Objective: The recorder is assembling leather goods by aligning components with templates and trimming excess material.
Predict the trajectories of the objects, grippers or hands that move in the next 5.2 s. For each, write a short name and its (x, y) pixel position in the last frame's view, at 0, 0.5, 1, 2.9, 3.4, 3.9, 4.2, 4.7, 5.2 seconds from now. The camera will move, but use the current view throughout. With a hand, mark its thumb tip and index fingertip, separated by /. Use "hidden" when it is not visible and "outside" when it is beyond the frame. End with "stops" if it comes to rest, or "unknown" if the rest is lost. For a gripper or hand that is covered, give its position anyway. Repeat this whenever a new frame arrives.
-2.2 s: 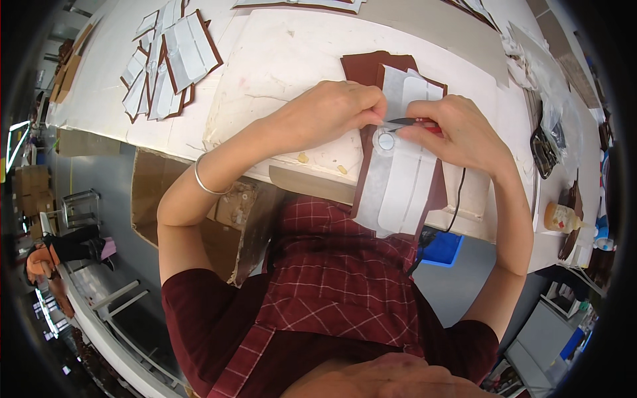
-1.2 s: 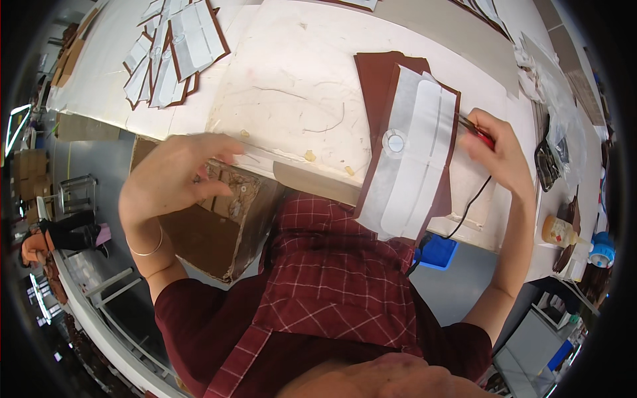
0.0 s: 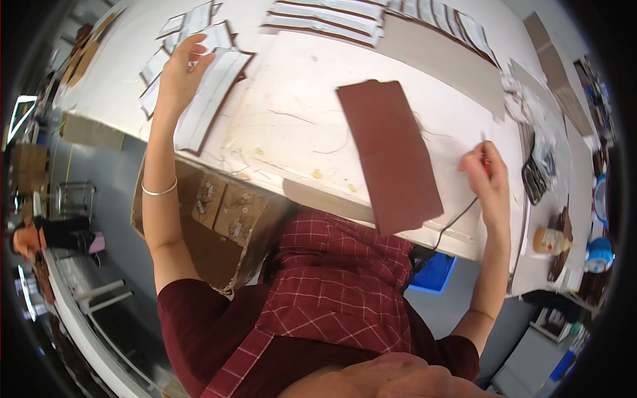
red-handled thread snips: (485, 157) (447, 191) (438, 164) (455, 195) (475, 200) (398, 215) (389, 217) stops
brown leather panel with white lining: (390, 156) (390, 156) (390, 159) (404, 177) (447, 146) (402, 163) stops
left hand: (212, 54)/(208, 42) (408, 145)/(411, 141) (410, 145)/(403, 140) (422, 166)/(395, 172) (407, 102)/(405, 132) (381, 149)/(380, 139) (390, 146)/(384, 142) (382, 143)/(377, 143) (374, 152)/(376, 147)
right hand: (461, 160)/(471, 164) (427, 198)/(439, 185) (432, 166)/(441, 168) (426, 194)/(443, 205) (450, 184)/(469, 203) (401, 210)/(411, 205) (394, 210)/(405, 206) stops

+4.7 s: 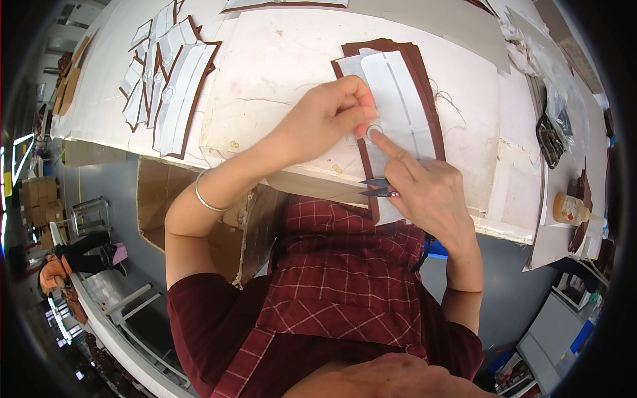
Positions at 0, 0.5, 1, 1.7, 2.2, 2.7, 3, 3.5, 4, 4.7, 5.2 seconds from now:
red-handled thread snips: (385, 189) (388, 190) (388, 190) (388, 190) (388, 191) (408, 178) (406, 109) (395, 95) (401, 88) (410, 86) (422, 100)
brown leather panel with white lining: (391, 134) (391, 133) (391, 134) (392, 132) (392, 131) (390, 126) (390, 126) (390, 126) (390, 126) (390, 126) (385, 120)
left hand: (370, 112)/(365, 113) (364, 123)/(364, 117) (368, 111)/(364, 105) (378, 103)/(367, 103) (373, 104)/(363, 103) (368, 99)/(362, 102) (370, 97)/(367, 99) (371, 94)/(371, 96) (355, 83)/(358, 76) (355, 108)/(366, 83) (357, 109)/(344, 96)
right hand: (392, 184)/(405, 181) (393, 184)/(406, 181) (395, 184)/(407, 181) (395, 187)/(406, 181) (396, 185)/(406, 182) (398, 174)/(407, 165) (387, 130)/(390, 113) (371, 111)/(377, 101) (373, 98)/(376, 92) (376, 91)/(380, 89) (389, 106)/(402, 108)

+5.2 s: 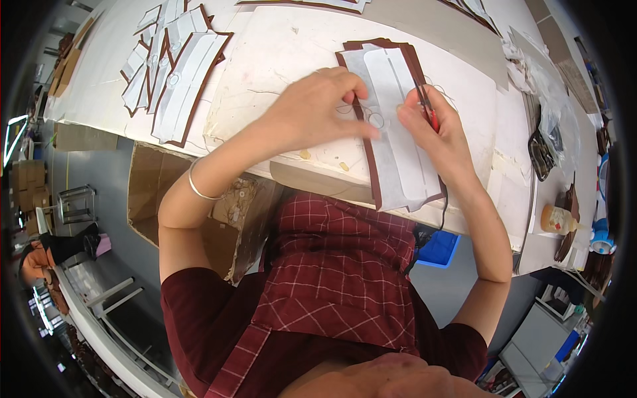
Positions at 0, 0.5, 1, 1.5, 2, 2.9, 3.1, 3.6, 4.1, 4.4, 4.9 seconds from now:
red-handled thread snips: (428, 108) (410, 119) (396, 116) (426, 128) (438, 152) (454, 189) (439, 196) (393, 226) (474, 159) (470, 150) (444, 137)
brown leather panel with white lining: (392, 124) (393, 126) (392, 127) (396, 127) (396, 127) (241, 63) (210, 69) (197, 66) stops
left hand: (364, 112)/(353, 98) (360, 108)/(353, 103) (363, 108)/(359, 101) (328, 97)/(323, 99) (224, 182)/(216, 175) (189, 83)/(197, 89) (172, 94)/(175, 98) (244, 38)/(242, 25) (422, 119)/(411, 110) (424, 116)/(415, 107) (423, 111)/(412, 112)
right hand: (397, 111)/(407, 115) (396, 124)/(411, 125) (384, 121)/(403, 121) (412, 140)/(424, 140) (490, 171)/(484, 176) (431, 184)/(449, 190) (421, 184)/(442, 188) (383, 223)/(410, 217) (458, 162)/(467, 160) (456, 152)/(464, 147) (439, 140)/(449, 143)

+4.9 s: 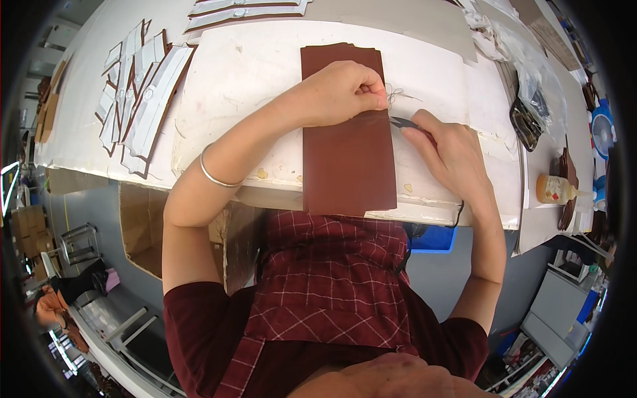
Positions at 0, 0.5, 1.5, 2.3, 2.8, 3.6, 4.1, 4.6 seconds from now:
red-handled thread snips: (412, 126) (395, 126) (374, 201) (410, 143) (450, 147) (359, 190) (356, 192) (354, 197)
brown leather panel with white lining: (347, 134) (350, 138) (356, 139) (363, 138) (377, 132) (360, 146) (359, 147) (354, 149)
left hand: (385, 103)/(374, 106) (388, 102)/(378, 109) (390, 156)/(343, 156) (346, 113)/(343, 132) (320, 140)/(319, 162) (281, 70)/(274, 64) (329, 130)/(324, 124) (326, 132)/(325, 127)
right hand: (406, 131)/(420, 131) (397, 128)/(410, 133) (367, 200)/(373, 193) (376, 146)/(404, 161) (425, 142)/(442, 152) (370, 182)/(380, 181) stops

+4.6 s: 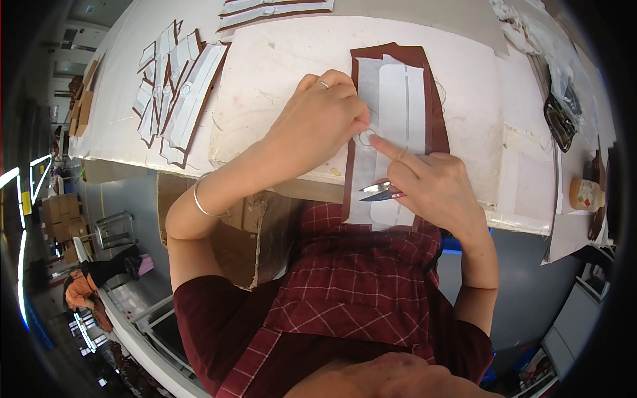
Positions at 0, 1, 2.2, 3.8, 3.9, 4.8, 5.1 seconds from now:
red-handled thread snips: (385, 191) (384, 193) (406, 115) (443, 159) (443, 159) (479, 149) (453, 146)
brown leather panel with white lining: (385, 142) (386, 143) (388, 143) (392, 148) (386, 147) (181, 100) (181, 100)
brown leather panel with white lining: (436, 119) (436, 119) (436, 119) (436, 119) (436, 119) (436, 119) (392, 148)
left hand: (358, 126)/(357, 120) (363, 116)/(358, 112) (359, 118)/(355, 111) (369, 73)/(355, 61) (355, 71)/(342, 61) (431, 129)/(430, 119) (434, 128)/(424, 126)
right hand: (398, 179)/(411, 181) (399, 181)/(412, 183) (394, 127)/(415, 119) (436, 169)/(439, 169) (436, 170)/(440, 169) (468, 150)/(478, 150) (447, 151)/(462, 149)

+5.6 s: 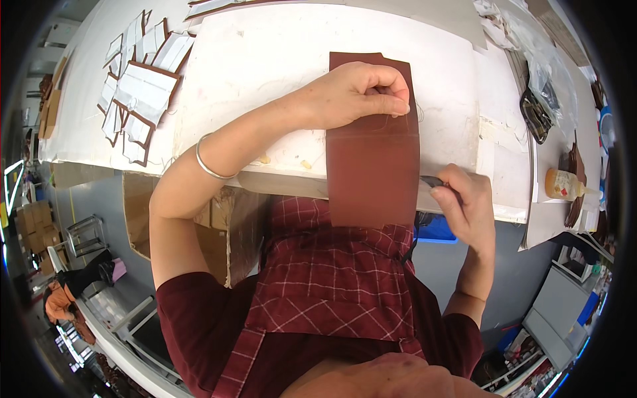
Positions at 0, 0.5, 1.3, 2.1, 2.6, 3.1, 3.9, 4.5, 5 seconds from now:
red-handled thread snips: (436, 182) (430, 141) (418, 230) (384, 188) (374, 190) (373, 192) (372, 194) (376, 195) (381, 194)
left hand: (406, 109)/(400, 112) (412, 119)/(403, 122) (394, 97)/(389, 101) (285, 133)/(296, 107) (348, 129)/(340, 124) (346, 136)/(348, 130) (349, 118)/(340, 113) (340, 130)/(337, 120) (316, 134)/(313, 118)
right hand: (429, 186)/(441, 182) (422, 145)/(437, 147) (393, 221)/(407, 225) (385, 187)/(394, 182) (381, 178)/(397, 180) (373, 179)/(396, 185) (373, 180)/(397, 185) (392, 188)/(399, 189) (381, 181)/(403, 186)

